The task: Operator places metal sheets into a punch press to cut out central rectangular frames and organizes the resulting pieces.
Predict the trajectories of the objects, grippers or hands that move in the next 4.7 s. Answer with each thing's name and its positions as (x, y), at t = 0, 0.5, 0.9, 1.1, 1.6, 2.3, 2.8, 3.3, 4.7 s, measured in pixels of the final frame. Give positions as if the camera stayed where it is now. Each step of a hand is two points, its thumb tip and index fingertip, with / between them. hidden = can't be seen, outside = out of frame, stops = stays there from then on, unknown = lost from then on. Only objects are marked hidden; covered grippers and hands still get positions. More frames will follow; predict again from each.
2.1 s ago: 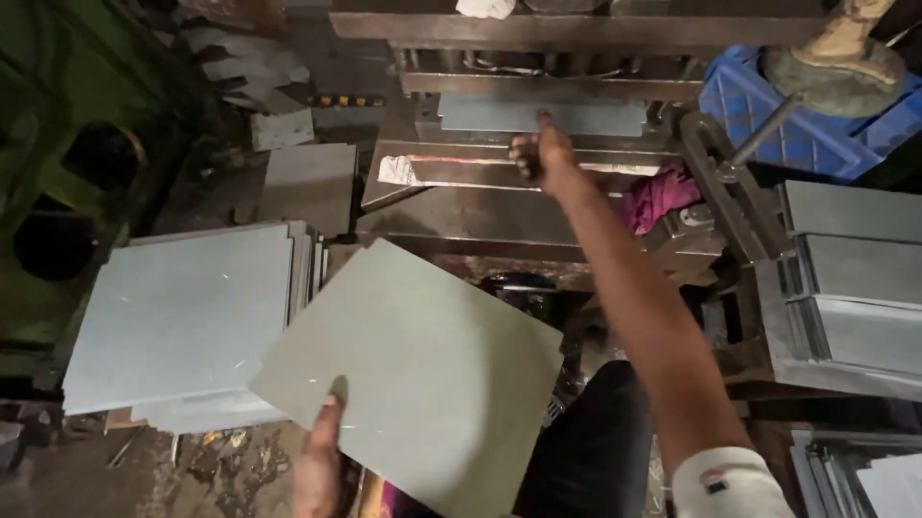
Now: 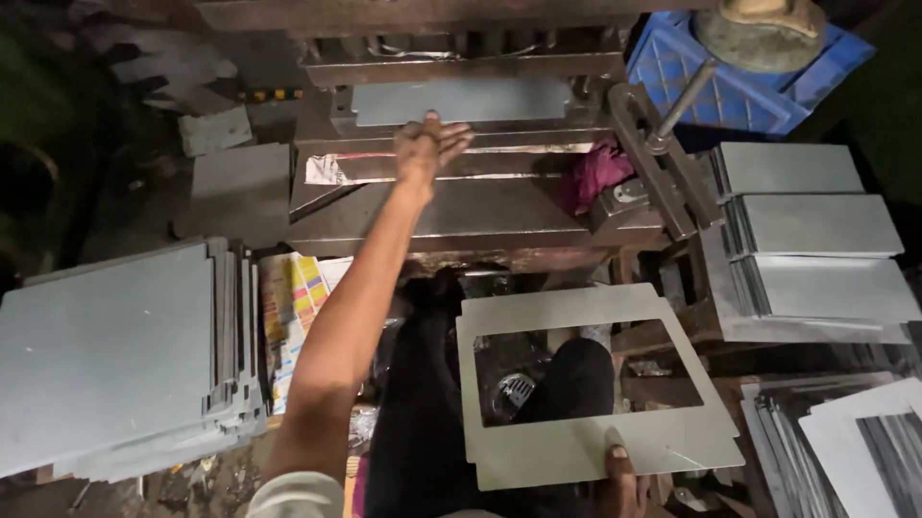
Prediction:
grey metal sheet with rectangular cutout: hidden (622, 402) outside outside outside hidden hidden hidden hidden
left hand: (424, 106)/(437, 124) (491, 210)/(500, 219) (484, 362)/(488, 360) (471, 380)/(476, 375) (471, 399)/(476, 392) (474, 415)/(473, 391) (208, 349)/(128, 328) (110, 383)/(66, 349) (202, 434)/(196, 389)

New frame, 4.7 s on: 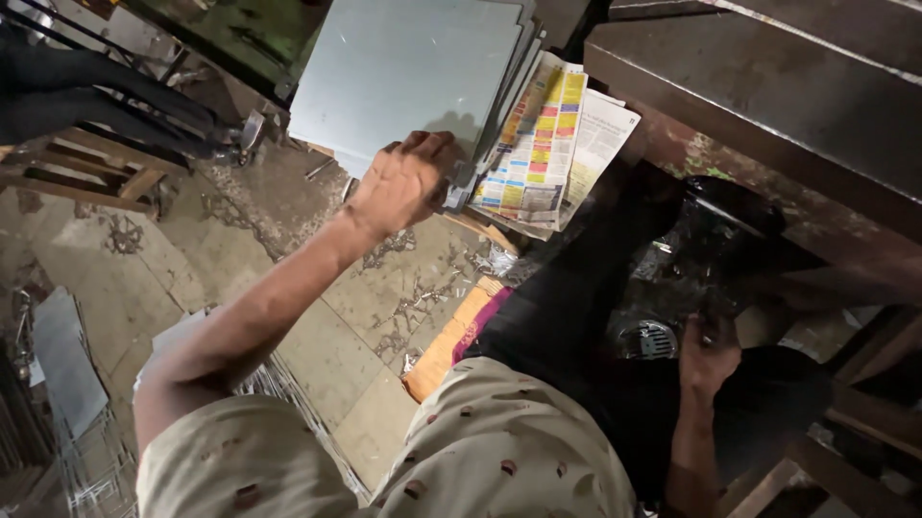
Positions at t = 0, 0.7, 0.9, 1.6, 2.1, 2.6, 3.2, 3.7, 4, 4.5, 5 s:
grey metal sheet: outside outside outside outside outside outside outside outside (903, 396) (839, 422) (828, 448)
grey metal sheet: (403, 75) (403, 75) (403, 75) (428, 97) (447, 119) (512, 154) (631, 240) (652, 183) (873, 61) outside outside
left hand: (425, 186)/(440, 145) (437, 183)/(458, 166) (464, 202)/(469, 169) (526, 155)/(471, 76) (440, 205)/(428, 135) (425, 165)/(435, 153) (557, 240)/(553, 225) (596, 193)/(611, 187) (725, 94)/(735, 79) outside/(897, 1) outside
right hand: (697, 316)/(709, 306) (694, 317)/(704, 312) (693, 314)/(701, 308) (690, 313)/(700, 306) (686, 322)/(695, 318) (851, 239)/(858, 230) outside outside/(901, 231) (819, 489)/(873, 495) outside/(824, 506) outside/(792, 516)

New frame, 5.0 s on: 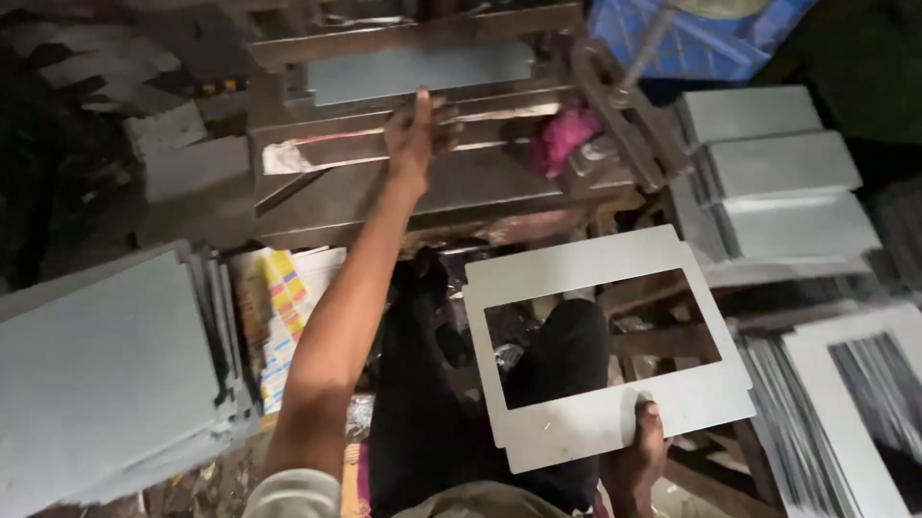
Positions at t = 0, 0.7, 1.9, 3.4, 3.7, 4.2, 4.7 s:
grey metal sheet: (605, 342) outside hidden hidden hidden hidden hidden
grey metal sheet: (421, 70) (456, 63) hidden hidden hidden hidden hidden
grey metal sheet: (98, 377) (98, 377) (98, 377) (98, 377) (65, 339) (104, 361) (150, 359)
left hand: (425, 96)/(443, 108) (480, 326)/(487, 319) (240, 406)/(147, 386) (141, 329)/(110, 309) (173, 270)/(102, 256) (232, 298)/(154, 280) (242, 334)/(229, 317)
right hand: (653, 408)/(627, 401) outside/(872, 452) (485, 337)/(482, 344) (481, 338)/(489, 320) (487, 334)/(493, 338) (484, 334)/(487, 316) (486, 339)/(487, 330)

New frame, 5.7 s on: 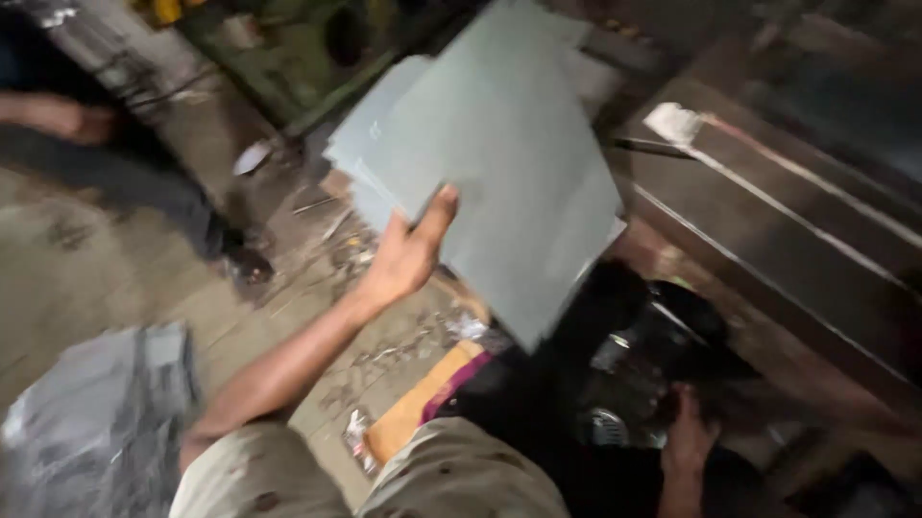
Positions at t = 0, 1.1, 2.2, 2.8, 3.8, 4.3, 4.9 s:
grey metal sheet: hidden (857, 239) (784, 498) outside outside outside outside
grey metal sheet: (504, 173) (631, 266) (920, 136) outside outside hidden hidden
grey metal sheet: (377, 137) (377, 137) (377, 137) (377, 137) (377, 137) (377, 137) (422, 131)
left hand: (449, 202)/(446, 182) (572, 275)/(575, 269) (861, 128)/(838, 148) (697, 385)/(697, 386) (631, 414)/(639, 416) (653, 437)/(661, 433) (477, 131)/(451, 89)
right hand: (678, 398)/(684, 383) (779, 309)/(817, 307) outside outside outside outside (713, 424)/(749, 426)

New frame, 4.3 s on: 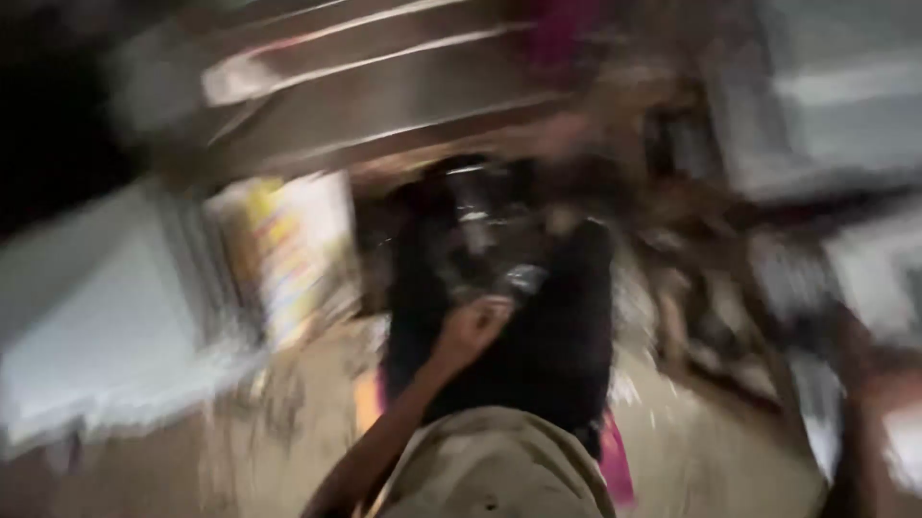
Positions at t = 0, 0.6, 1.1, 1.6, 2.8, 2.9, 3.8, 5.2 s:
grey metal sheet: hidden hidden hidden hidden outside outside (582, 238) hidden
grey metal sheet: (94, 324) (87, 304) (139, 326) (85, 308) (388, 264) (385, 258) (381, 37) outside
left hand: (502, 316)/(507, 303) (90, 289)/(27, 275) (198, 321)/(103, 312) (116, 392)/(50, 387) (334, 330)/(333, 311) (333, 334)/(334, 316) (298, 129)/(310, 108) (388, 216)/(392, 202)
right hand: (732, 284)/(779, 269) (528, 258)/(544, 236) (497, 282)/(511, 259) (488, 280)/(496, 258) outside outside/(392, 12) (594, 334)/(614, 314) unknown

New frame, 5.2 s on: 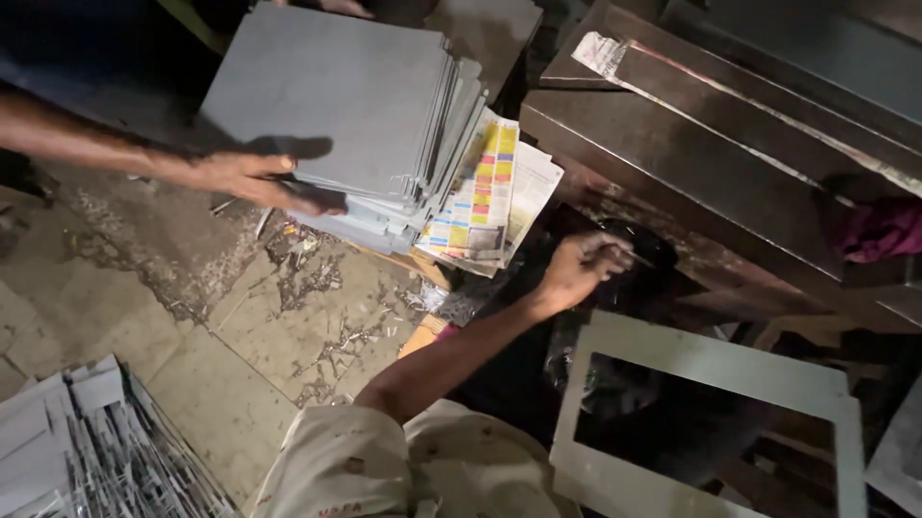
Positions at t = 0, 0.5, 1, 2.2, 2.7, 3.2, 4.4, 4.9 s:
grey metal sheet: (329, 98) (329, 98) (329, 98) (329, 98) (329, 98) (329, 98) (329, 98) (330, 71)
left hand: (616, 254)/(630, 248) (596, 329)/(597, 327) (579, 342)/(580, 341) unknown

